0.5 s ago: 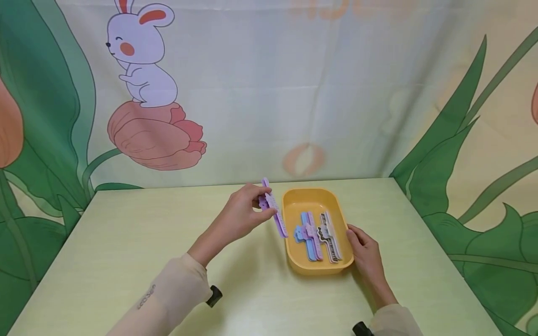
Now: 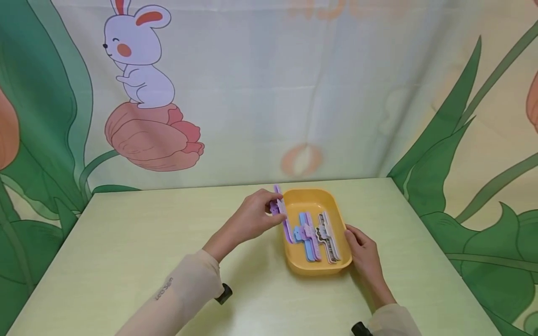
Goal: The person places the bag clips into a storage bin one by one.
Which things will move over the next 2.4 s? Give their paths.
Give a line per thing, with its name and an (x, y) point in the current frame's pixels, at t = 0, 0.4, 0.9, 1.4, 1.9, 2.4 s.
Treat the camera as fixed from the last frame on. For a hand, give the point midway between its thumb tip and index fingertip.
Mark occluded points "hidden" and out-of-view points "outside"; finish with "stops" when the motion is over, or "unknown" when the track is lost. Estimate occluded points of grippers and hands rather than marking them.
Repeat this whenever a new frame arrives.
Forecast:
purple bag clip: (283, 214) (290, 220) (292, 224) (292, 230) (292, 236) (293, 236)
left hand: (277, 203) (284, 208) (286, 212) (287, 216) (286, 217) unknown

